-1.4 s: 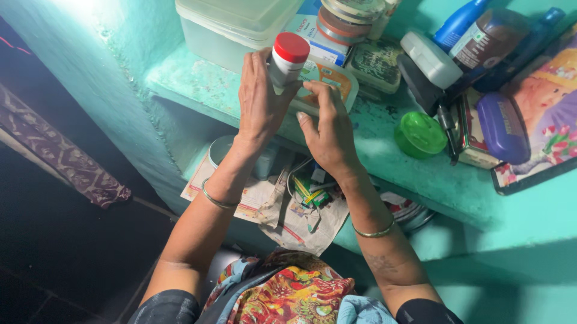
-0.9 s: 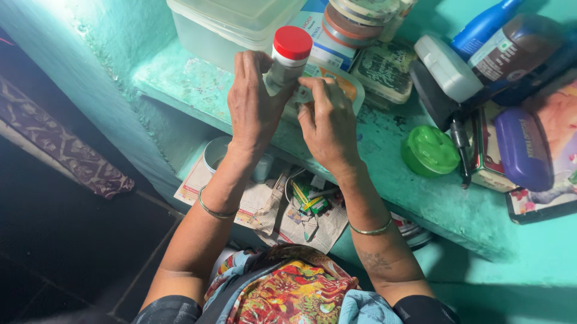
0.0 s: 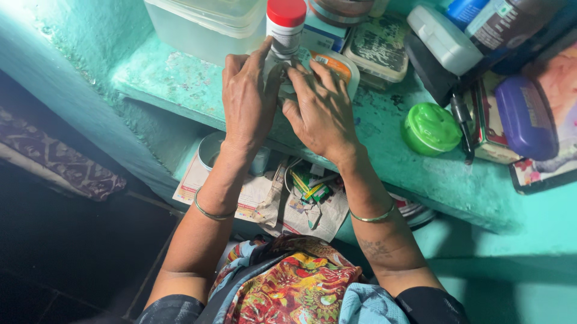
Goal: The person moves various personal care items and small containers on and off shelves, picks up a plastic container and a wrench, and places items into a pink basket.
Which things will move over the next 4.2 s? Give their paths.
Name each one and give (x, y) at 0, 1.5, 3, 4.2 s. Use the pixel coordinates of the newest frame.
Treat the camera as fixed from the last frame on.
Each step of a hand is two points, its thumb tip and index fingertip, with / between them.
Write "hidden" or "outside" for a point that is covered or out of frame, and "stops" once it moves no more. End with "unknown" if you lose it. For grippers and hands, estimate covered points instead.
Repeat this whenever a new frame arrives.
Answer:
left hand: (278, 75)/(267, 37) (280, 149)/(255, 103) outside outside
right hand: (284, 102)/(291, 66) (273, 203)/(310, 174) outside outside

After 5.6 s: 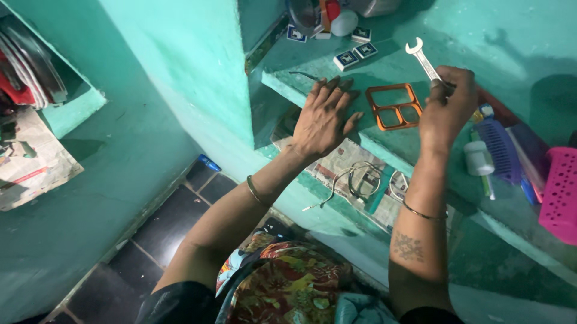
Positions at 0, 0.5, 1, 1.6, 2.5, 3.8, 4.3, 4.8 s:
silver wrench: (427, 67) (426, 67) (362, 89) (177, 197) outside outside outside outside
left hand: (360, 115)/(354, 91) (356, 123)/(348, 91) (310, 159)/(302, 124) (168, 204)/(165, 190) outside outside outside outside
right hand: (437, 84)/(441, 74) (441, 77)/(444, 67) (388, 106)/(391, 99) (223, 181)/(218, 176) outside outside outside outside

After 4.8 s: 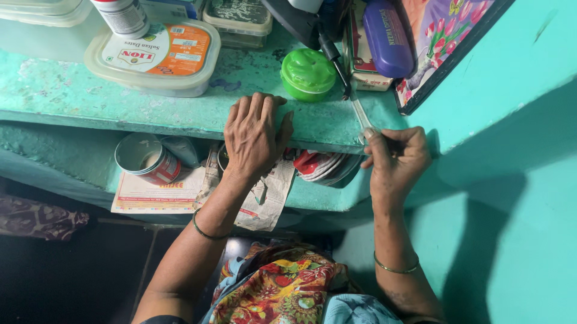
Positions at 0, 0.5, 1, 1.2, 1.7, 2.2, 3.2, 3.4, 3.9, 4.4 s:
silver wrench: (362, 118) (353, 111) (351, 109) (352, 108) hidden hidden hidden hidden hidden (337, 80)
round green container: (307, 74) (307, 74) (307, 74) (307, 74) (307, 74) (307, 74) (296, 64) (300, 57) (293, 49) (293, 49)
black object with bent handle: (319, 34) (319, 34) (319, 34) (319, 34) (313, 31) (298, 21) (282, 26) stops
right hand: (372, 131)/(385, 137) (363, 116)/(375, 127) (353, 108)/(358, 99) (343, 107)/(354, 88) (327, 91)/(332, 77) (300, 71)/(301, 61) (293, 80)/(314, 43) (301, 76)/(321, 56) (322, 74)/(317, 55) (319, 59)/(324, 55)

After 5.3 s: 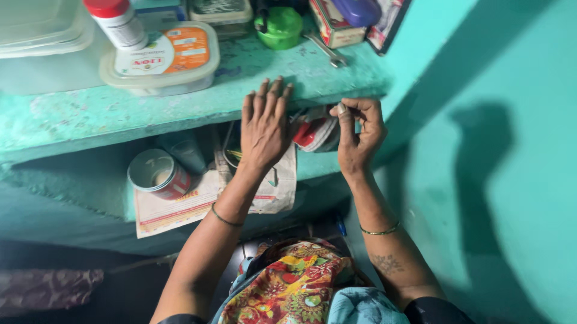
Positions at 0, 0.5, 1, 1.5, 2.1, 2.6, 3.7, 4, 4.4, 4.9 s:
left hand: (304, 119)/(287, 84) (320, 188)/(306, 153) (374, 269)/(370, 230) outside/(466, 316) outside outside outside outside outside outside
right hand: (343, 106)/(346, 103) (395, 201)/(394, 198) (450, 281)/(442, 276) outside outside outside outside outside outside outside

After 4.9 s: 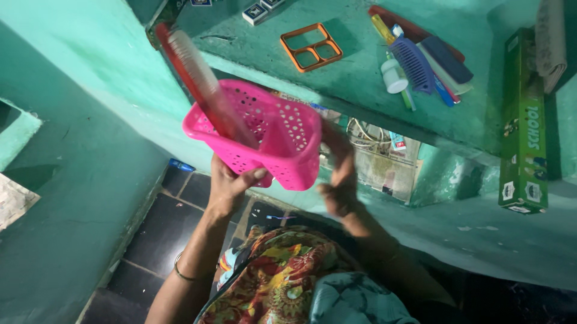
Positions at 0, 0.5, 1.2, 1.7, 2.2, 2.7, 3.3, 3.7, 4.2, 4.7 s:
pink plastic basket: (257, 135) (250, 142) (253, 149) (268, 159) (272, 166) (280, 178) (284, 179) (275, 168) (275, 164) (285, 170)
curved purple comb: (414, 65) (416, 66) (413, 57) (452, 58) (328, 108) (238, 166) (236, 178) (249, 175) (250, 172) (258, 175)
flat dark purple comb: (446, 59) (446, 59) (446, 59) (446, 59) (446, 59) (446, 59) (446, 59) (446, 59) (446, 59) (431, 51)
left hand: (263, 172)/(251, 148) (258, 180)/(251, 160) (255, 188)/(247, 164) (261, 201)/(253, 152) (257, 207)/(253, 160) (257, 215)/(258, 166) (260, 214)/(261, 162) (258, 209)/(254, 159) (258, 205)/(254, 158) (266, 209)/(262, 158)
right hand: (318, 183)/(335, 123) (420, 89)/(441, 74) (425, 82)/(441, 78) (486, 74)/(484, 75) (363, 89)/(375, 77) (268, 138)/(272, 121) (257, 158)/(254, 149) (343, 86)/(350, 77) (447, 44)/(475, 26) (449, 61)/(476, 40)

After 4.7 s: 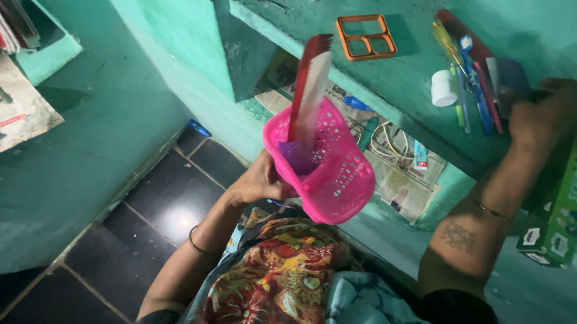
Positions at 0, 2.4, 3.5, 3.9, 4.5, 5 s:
pink plastic basket: (319, 160) (314, 142) (317, 141) (308, 145) (311, 154) (311, 148)
curved purple comb: (297, 157) (289, 137) (292, 139) (284, 142) stops
flat dark purple comb: (512, 86) (540, 33) (323, 53) (273, 94) (290, 130) (299, 135)
left hand: (293, 192)/(301, 143) (288, 174)/(297, 127) (290, 174)/(297, 134) (285, 177)/(291, 136) stops
right hand: (509, 103)/(545, 89) (533, 77)/(543, 61) (409, 61)/(433, 40) (360, 90)/(363, 70) (319, 121)/(319, 113) (499, 80)/(523, 67)

